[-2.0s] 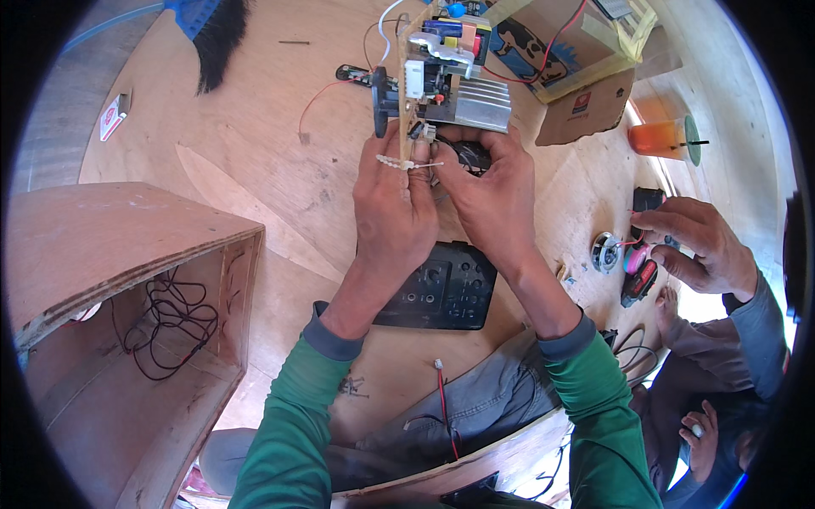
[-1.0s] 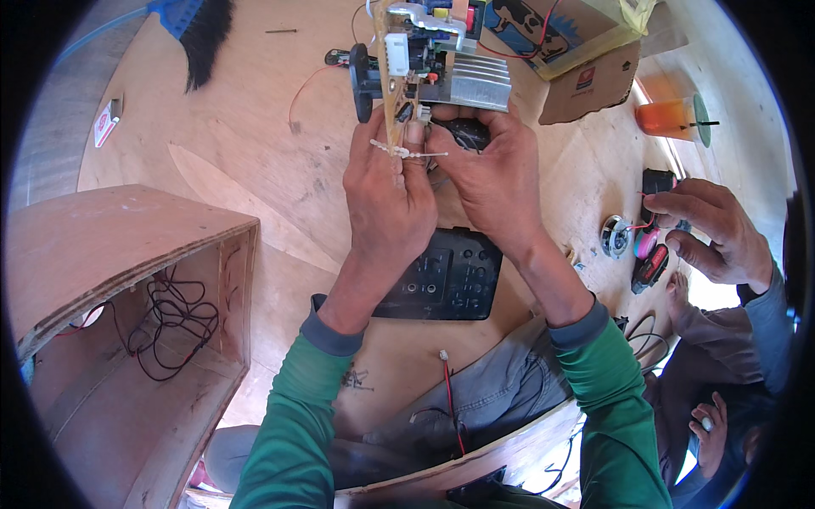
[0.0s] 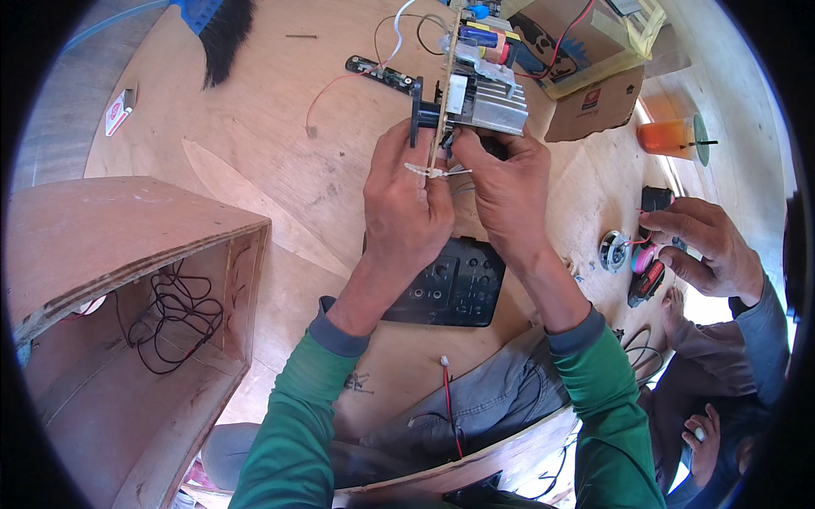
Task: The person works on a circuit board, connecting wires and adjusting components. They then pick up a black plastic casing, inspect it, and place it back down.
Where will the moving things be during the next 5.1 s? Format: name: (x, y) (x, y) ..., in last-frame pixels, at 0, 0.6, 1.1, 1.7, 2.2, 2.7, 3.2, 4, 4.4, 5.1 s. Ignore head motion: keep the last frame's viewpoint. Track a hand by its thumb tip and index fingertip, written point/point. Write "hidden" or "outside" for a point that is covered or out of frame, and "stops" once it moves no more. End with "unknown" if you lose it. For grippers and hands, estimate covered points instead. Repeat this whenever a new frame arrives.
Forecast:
circuit board with heat sink and wires: (469, 79) (470, 82) (442, 68) (442, 69) (462, 74) (442, 72) (445, 73) (463, 75) (479, 81) (466, 78)
left hand: (433, 169)/(433, 114) (438, 163)/(430, 115) (433, 144)/(423, 117) (427, 142)/(432, 117) (422, 148)/(435, 109) (424, 138)/(427, 116) (424, 144)/(427, 116) (423, 148)/(432, 114) (424, 158)/(437, 109) (429, 148)/(430, 115)
right hand: (455, 134)/(454, 117) (454, 139)/(457, 123) (451, 153)/(455, 136) (447, 135)/(458, 122) (447, 139)/(456, 133) (446, 141)/(448, 122) (442, 145)/(447, 121) (458, 127)/(458, 109) (457, 125)/(461, 110) (456, 132)/(458, 112)

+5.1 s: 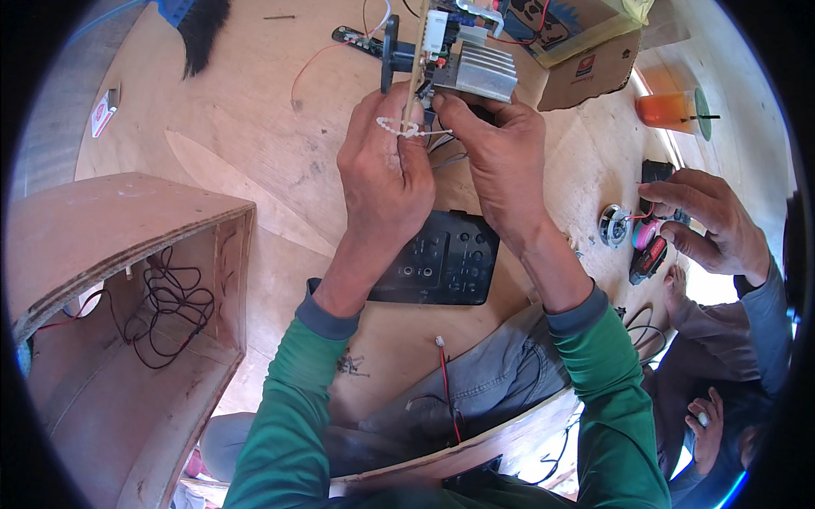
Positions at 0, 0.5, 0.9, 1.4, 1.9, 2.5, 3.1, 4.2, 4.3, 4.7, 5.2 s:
circuit board with heat sink and wires: (448, 45) (444, 48) (450, 50) (420, 36) (438, 46) (446, 42) (429, 39) (437, 43) (446, 46) (467, 56) (471, 51)
left hand: (413, 119)/(412, 85) (411, 135)/(409, 84) (414, 136)/(412, 85) (418, 106)/(416, 95) (416, 115)/(418, 87) (409, 128)/(411, 83) (420, 108)/(412, 88) (419, 111)/(409, 89) (420, 112)/(412, 92) (411, 134)/(417, 94) (414, 119)/(419, 89)
right hand: (440, 100)/(442, 81) (434, 105)/(437, 85) (434, 107)/(435, 92) (438, 121)/(440, 100) (440, 116)/(441, 104) (431, 115)/(437, 105) (438, 119)/(438, 104) (444, 108)/(435, 101) (445, 106)/(436, 99) (448, 104)/(446, 94) (465, 112)/(455, 93)

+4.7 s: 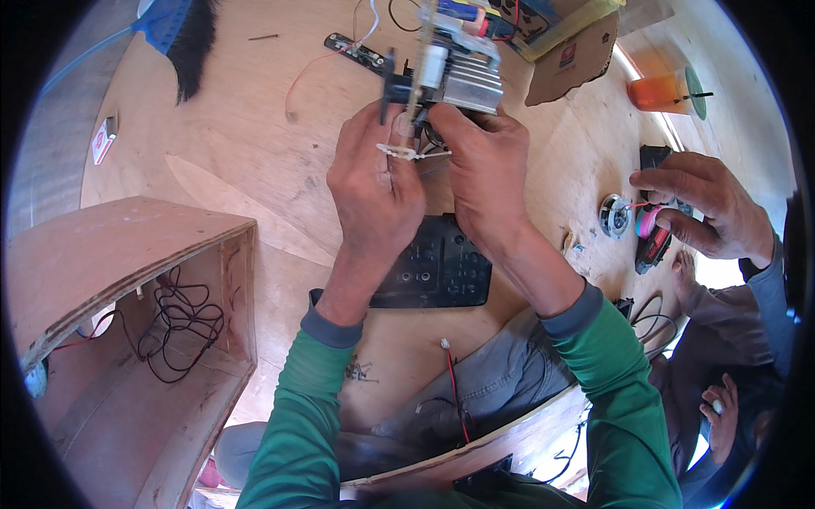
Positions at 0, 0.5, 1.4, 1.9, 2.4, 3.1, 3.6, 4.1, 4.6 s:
circuit board with heat sink and wires: (446, 59) (449, 54) (363, 46) (382, 43) (402, 46) (423, 52) (398, 37) (398, 49) (405, 62)
left hand: (399, 142)/(400, 102) (399, 127)/(402, 97) (381, 112)/(381, 95) (393, 115)/(392, 101) (393, 127)/(388, 96) (395, 132)/(394, 98) (394, 121)/(401, 93) stops
right hand: (431, 109)/(430, 99) (449, 115)/(439, 97) (416, 136)/(418, 107) (415, 128)/(424, 112) (415, 128)/(423, 117) (418, 125)/(429, 119) (424, 123)/(426, 98) stops

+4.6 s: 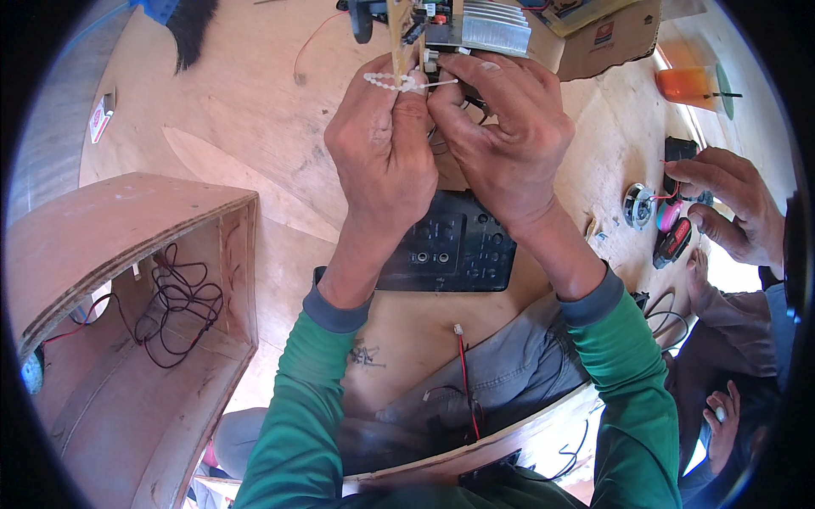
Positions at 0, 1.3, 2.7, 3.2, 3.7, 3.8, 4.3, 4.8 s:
circuit board with heat sink and wires: (430, 20) outside outside (328, 16) outside outside outside (458, 6)
left hand: (414, 80)/(423, 61) (401, 81)/(396, 50) (402, 78)/(397, 54) (389, 75)/(390, 60) (407, 85)/(405, 54) (411, 83)/(408, 52) (421, 91)/(420, 62) (441, 112)/(428, 54)
right hand: (449, 88)/(448, 64) (530, 112)/(516, 104) (476, 96)/(497, 73) (453, 124)/(464, 100) (438, 91)/(441, 60) (438, 89)/(440, 63) (444, 88)/(450, 81) (455, 84)/(462, 84)

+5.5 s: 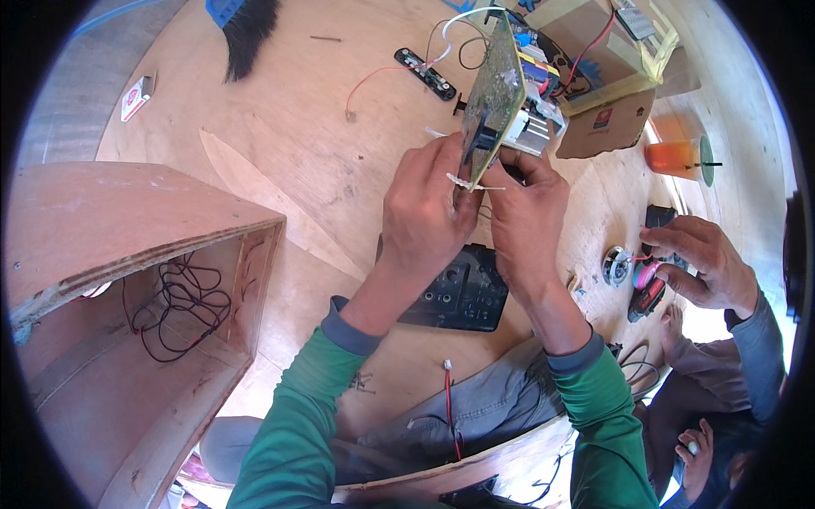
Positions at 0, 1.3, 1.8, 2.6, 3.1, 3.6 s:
circuit board with heat sink and wires: (509, 92) (507, 87) (504, 102) (469, 87) (468, 86) (420, 85)
left hand: (464, 185)/(456, 134) (471, 184)/(457, 136) (464, 182)/(458, 138) (458, 162)/(452, 136) (457, 162)/(453, 129) (437, 157)/(431, 144)
right hand: (481, 157)/(474, 164) (485, 162)/(485, 158) (473, 160)/(477, 162) (477, 163)/(479, 145) (473, 160)/(479, 148) (454, 166)/(462, 145)

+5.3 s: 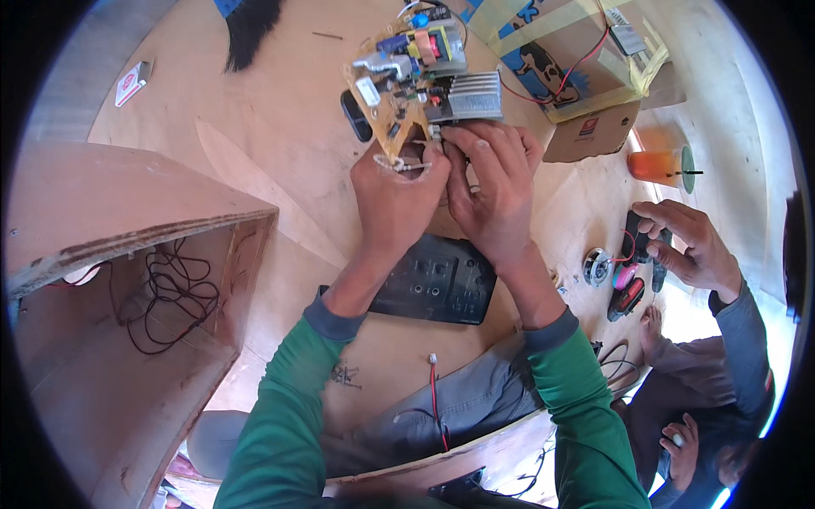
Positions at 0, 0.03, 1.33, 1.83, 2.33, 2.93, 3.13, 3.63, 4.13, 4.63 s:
circuit board with heat sink and wires: (407, 79) (407, 78) (477, 84) (482, 86) (482, 89) stops
left hand: (433, 144)/(430, 137) (434, 144)/(431, 137) (457, 174)/(452, 140) (461, 174)/(449, 132) (460, 170)/(454, 132) (461, 171)/(453, 134) (461, 180)/(453, 137) (457, 180)/(450, 136) (460, 176)/(453, 138) (454, 173)/(452, 135)
right hand: (448, 153)/(452, 132) (449, 153)/(452, 133) (465, 148)/(469, 140) (470, 147)/(469, 135) (472, 154)/(472, 140) (471, 152)/(473, 143) (469, 148)/(472, 147) (466, 152)/(467, 152) (470, 153)/(468, 145) (469, 153)/(466, 142)

